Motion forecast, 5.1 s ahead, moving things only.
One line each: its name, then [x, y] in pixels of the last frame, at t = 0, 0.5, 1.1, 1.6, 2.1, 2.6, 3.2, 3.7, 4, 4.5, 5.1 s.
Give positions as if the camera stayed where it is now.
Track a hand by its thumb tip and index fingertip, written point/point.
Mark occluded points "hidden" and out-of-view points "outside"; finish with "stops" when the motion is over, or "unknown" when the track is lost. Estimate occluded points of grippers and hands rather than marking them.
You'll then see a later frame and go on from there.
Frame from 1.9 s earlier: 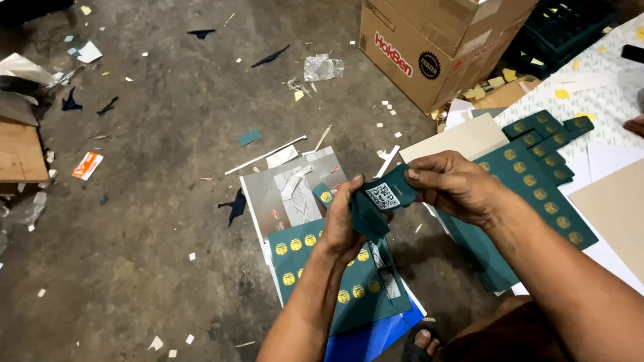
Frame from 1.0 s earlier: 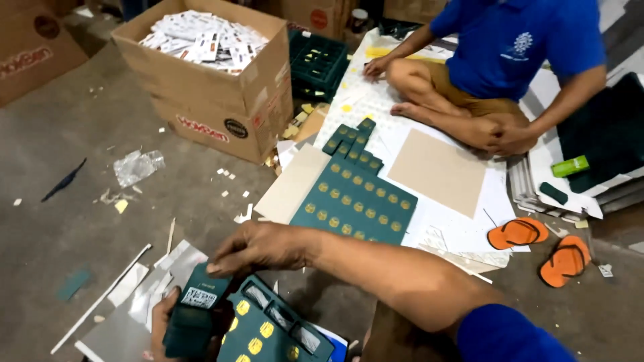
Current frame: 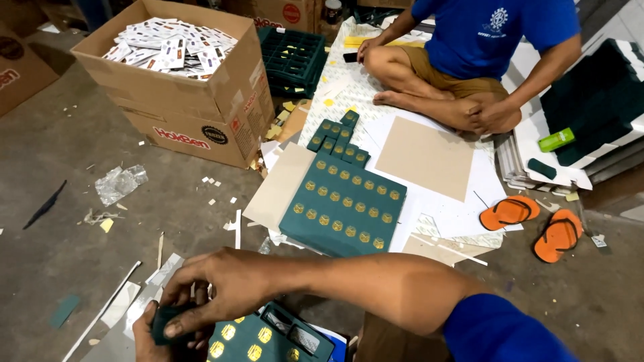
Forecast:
stack of green QR-code tags: [173, 324] [177, 324] [181, 324] [179, 333] [163, 319] [151, 327] [156, 323] [181, 317] [183, 320] [179, 318] [213, 307]
right hand: [176, 333]/[171, 307] [181, 340]/[173, 307] [177, 330]/[175, 315] [173, 322]/[170, 311] [260, 110]/[247, 99] [258, 94]/[277, 112] [233, 116]/[239, 143] [178, 340]/[179, 296] [185, 348]/[179, 308] [188, 330]/[184, 306] [219, 274]/[230, 282]

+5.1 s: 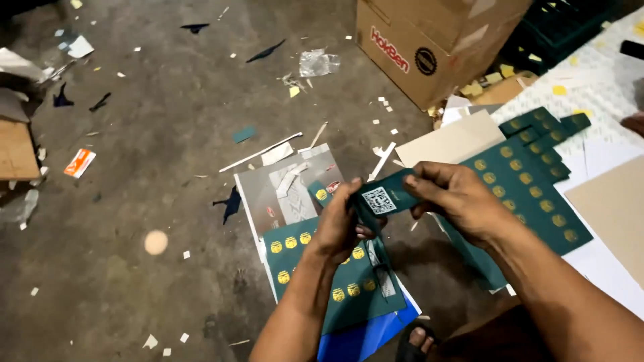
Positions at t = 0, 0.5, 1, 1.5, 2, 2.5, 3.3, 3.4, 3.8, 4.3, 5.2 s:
stack of green QR-code tags: [380, 201] [375, 210] [376, 211] [374, 211] [373, 212] [372, 213] [369, 200] [371, 196] [379, 208] [381, 207] [385, 193]
left hand: [357, 179]/[374, 204] [358, 183]/[385, 193] [360, 183]/[386, 196] [358, 183]/[382, 197] [357, 183]/[385, 199] [356, 184]/[386, 196] [344, 180]/[356, 185] [350, 181]/[354, 184] [363, 186]/[370, 193] [364, 184]/[364, 183] [402, 218]/[400, 172]
right hand: [410, 180]/[407, 193] [414, 189]/[407, 198] [418, 191]/[410, 199] [418, 191]/[408, 198] [417, 191]/[402, 197] [417, 191]/[402, 199] [401, 189]/[389, 191] [393, 199]/[386, 196] [381, 223]/[389, 212] [378, 223]/[395, 213] [381, 208]/[394, 202]

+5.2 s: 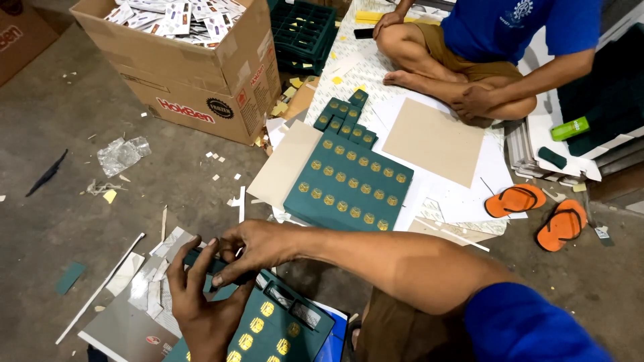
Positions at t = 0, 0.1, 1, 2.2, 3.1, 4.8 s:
stack of green QR-code tags: [213, 269] [213, 272] [212, 250] [184, 276] [194, 280] [194, 280]
left hand: [249, 276]/[212, 243] [249, 276]/[211, 243] [251, 282]/[169, 251] [265, 338]/[205, 329] [269, 338]/[208, 329] unknown
right hand: [221, 283]/[237, 264] [221, 284]/[234, 265] [229, 262]/[246, 248] [185, 291]/[190, 273] [198, 266]/[200, 251] [245, 296]/[248, 285]

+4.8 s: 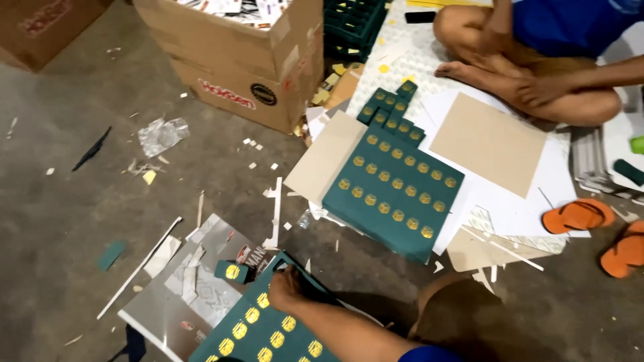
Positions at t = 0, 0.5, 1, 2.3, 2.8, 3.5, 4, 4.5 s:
right hand: [279, 292]/[281, 280] [279, 296]/[282, 283] [278, 294]/[280, 284] [280, 288]/[283, 266] [278, 289]/[283, 268] [276, 288]/[286, 266] [277, 285]/[279, 276] [280, 287]/[282, 279]

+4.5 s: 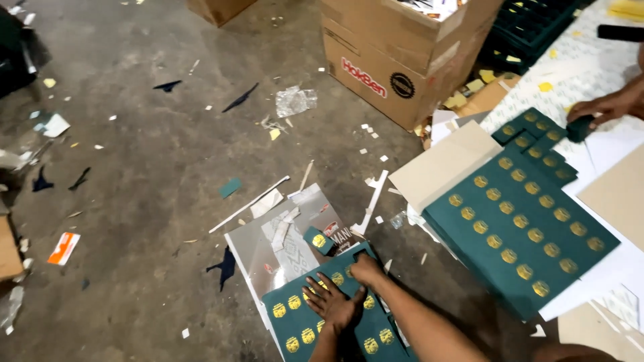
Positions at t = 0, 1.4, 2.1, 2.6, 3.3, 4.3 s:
left hand: [363, 290]/[316, 276] [365, 294]/[309, 276] [364, 296]/[309, 278] [364, 295]/[308, 279] [366, 293]/[312, 276] [345, 264]/[342, 272]
right hand: [354, 271]/[357, 264] [345, 255]/[349, 259] [343, 258]/[347, 261] [342, 259]/[347, 261] [344, 256]/[344, 261] [347, 255]/[347, 263]

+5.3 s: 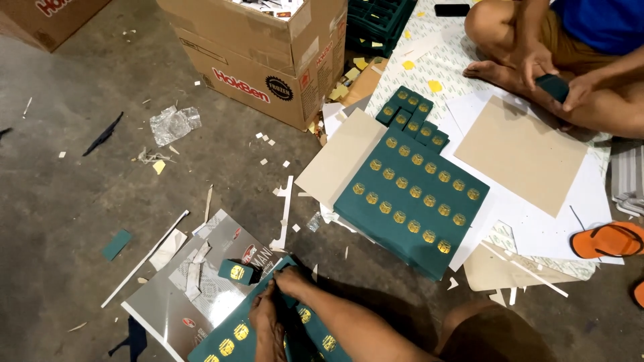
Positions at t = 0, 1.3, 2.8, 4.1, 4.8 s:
stack of green QR-code tags: [283, 299] [287, 297] [261, 312] outside [254, 332]
left hand: [270, 282]/[272, 290] [266, 284]/[275, 282] [225, 290]/[246, 276] outside/[208, 311] [289, 328]/[230, 294]
right hand: [273, 271]/[279, 276] [257, 302]/[265, 292] [263, 333]/[235, 304] outside [248, 355]/[265, 313]

